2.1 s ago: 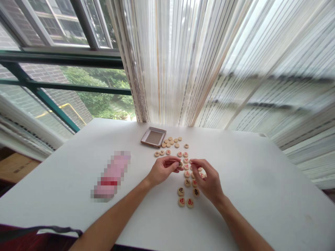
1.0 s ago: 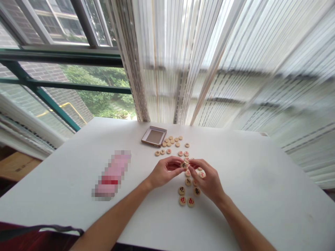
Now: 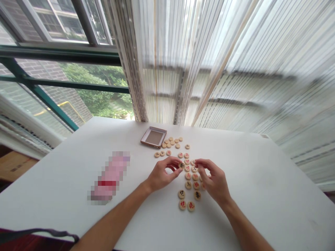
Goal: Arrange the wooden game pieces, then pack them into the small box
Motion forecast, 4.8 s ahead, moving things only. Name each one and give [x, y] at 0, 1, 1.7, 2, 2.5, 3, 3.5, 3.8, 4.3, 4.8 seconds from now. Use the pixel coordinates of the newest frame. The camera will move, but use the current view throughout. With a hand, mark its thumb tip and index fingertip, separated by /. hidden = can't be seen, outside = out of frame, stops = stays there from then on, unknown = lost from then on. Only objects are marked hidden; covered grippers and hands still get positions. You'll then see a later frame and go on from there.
round wooden piece with black character: [181, 165] [185, 169] [184, 171] [185, 168] [187, 172] [185, 175] [184, 172] [183, 168] [185, 169] [173, 162]
left hand: [182, 170]/[182, 163] [184, 171]/[184, 166] [183, 168]/[182, 169] [183, 169]/[186, 165] [186, 177]/[188, 168] [186, 180]/[189, 173] [183, 178]/[186, 169] [184, 174]/[184, 166] [185, 173]/[184, 167] [179, 164]/[175, 162]
right hand: [199, 165]/[195, 162] [189, 175]/[185, 167] [187, 176]/[184, 169] [188, 174]/[186, 167] [187, 173]/[186, 170] [187, 172]/[187, 174] [189, 172]/[186, 170] [188, 173]/[185, 168] [187, 175]/[185, 168] [201, 162]/[198, 159]

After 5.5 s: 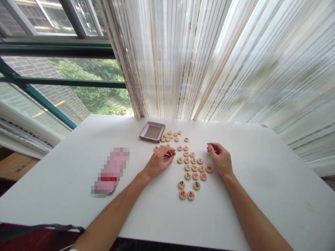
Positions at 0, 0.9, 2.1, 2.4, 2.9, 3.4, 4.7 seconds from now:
round wooden piece with black character: [173, 153] [180, 169] [173, 162] stops
round wooden piece with black character: [162, 147] [162, 147] [162, 147] [162, 147] [162, 147] [162, 147] [173, 151]
left hand: [174, 157]/[176, 151] [180, 172]/[183, 168] [174, 164]/[176, 163] [174, 162]/[176, 160] [173, 162]/[174, 159] [172, 161]/[172, 157] [174, 155]/[173, 148]
right hand: [209, 145]/[207, 144] [208, 145]/[206, 145] [207, 145]/[206, 145] [208, 145]/[206, 145] [207, 146]/[206, 145] [208, 146]/[207, 145] [197, 154]/[196, 150]

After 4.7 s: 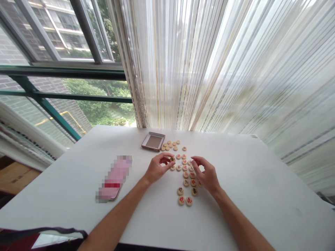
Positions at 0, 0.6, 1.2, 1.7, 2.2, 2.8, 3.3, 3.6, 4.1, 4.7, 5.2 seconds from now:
round wooden piece with black character: [172, 159] [181, 169] [180, 169] [181, 169] [181, 169] [183, 172] [183, 173] [180, 168] [182, 168] [181, 171] [179, 171]
left hand: [173, 162]/[172, 156] [183, 174]/[183, 165] [183, 175]/[183, 166] [182, 174]/[183, 166] [182, 174]/[184, 165] [183, 177]/[186, 170] [182, 178]/[186, 172] [179, 173]/[181, 165] [181, 173]/[182, 166] [183, 174]/[179, 170] [178, 166]/[180, 170]
right hand: [194, 161]/[192, 158] [185, 170]/[183, 168] [184, 171]/[184, 169] [185, 172]/[183, 168] [186, 172]/[183, 168] [184, 173]/[185, 171] [185, 171]/[185, 173] [189, 168]/[185, 166] [184, 173]/[182, 167] [181, 177]/[180, 172] [183, 175]/[182, 171]

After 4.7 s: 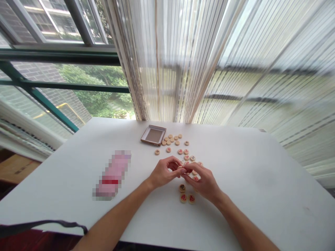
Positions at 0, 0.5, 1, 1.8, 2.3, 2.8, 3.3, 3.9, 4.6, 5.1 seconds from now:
left hand: [185, 172]/[181, 167] [180, 163]/[182, 167] [185, 171]/[185, 162] [186, 177]/[188, 168] [185, 172]/[185, 163] [184, 169]/[184, 165] [186, 173]/[183, 169] [182, 167]/[184, 167] [184, 171]/[185, 163] [187, 178]/[188, 169]
right hand: [184, 175]/[182, 169] [186, 173]/[184, 168] [187, 171]/[185, 165] [189, 168]/[189, 171] [189, 170]/[186, 165] [186, 172]/[184, 166] [186, 175]/[184, 171] [185, 174]/[185, 169] [186, 171]/[185, 164] [186, 171]/[186, 169]

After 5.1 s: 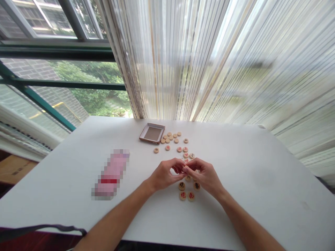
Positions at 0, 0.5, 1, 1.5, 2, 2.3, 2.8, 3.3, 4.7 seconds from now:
round wooden piece with black character: [185, 167] [178, 162] [171, 154] stops
round wooden game piece: [176, 140] [176, 140] [176, 140] [176, 140] [176, 140] [176, 140] [176, 140] [177, 141] [176, 155]
left hand: [186, 176]/[187, 167] [179, 166]/[179, 159] [171, 156]/[172, 151] [172, 157]/[175, 152] [173, 160]/[175, 154] [173, 159]/[175, 154] [169, 154]/[172, 149] [178, 145]/[179, 142] [176, 158]/[177, 154]
right hand: [185, 168]/[185, 167] [189, 164]/[186, 162] [204, 152]/[201, 151] [208, 148]/[206, 147] [206, 148]/[204, 148] [205, 148]/[203, 148] [205, 148]/[203, 148] [205, 148]/[203, 147] [190, 165]/[187, 158]

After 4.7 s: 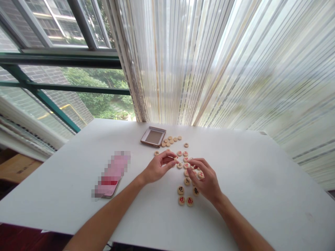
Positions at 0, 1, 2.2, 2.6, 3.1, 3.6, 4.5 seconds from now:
round wooden game piece: [175, 158] hidden [161, 151] stops
round wooden piece with black character: [163, 144] [164, 144] [187, 168] [184, 170] [183, 166] [183, 165] [186, 173]
left hand: [176, 162]/[177, 157] [166, 146]/[167, 144] [184, 166]/[187, 165] [184, 169]/[184, 166] [183, 169]/[184, 164] [184, 170]/[184, 162] [187, 179]/[189, 170]
right hand: [190, 169]/[187, 162] [194, 165]/[190, 161] [187, 172]/[185, 161] [186, 173]/[182, 163] [188, 171]/[184, 164] [190, 169]/[187, 163] [187, 170]/[189, 173]

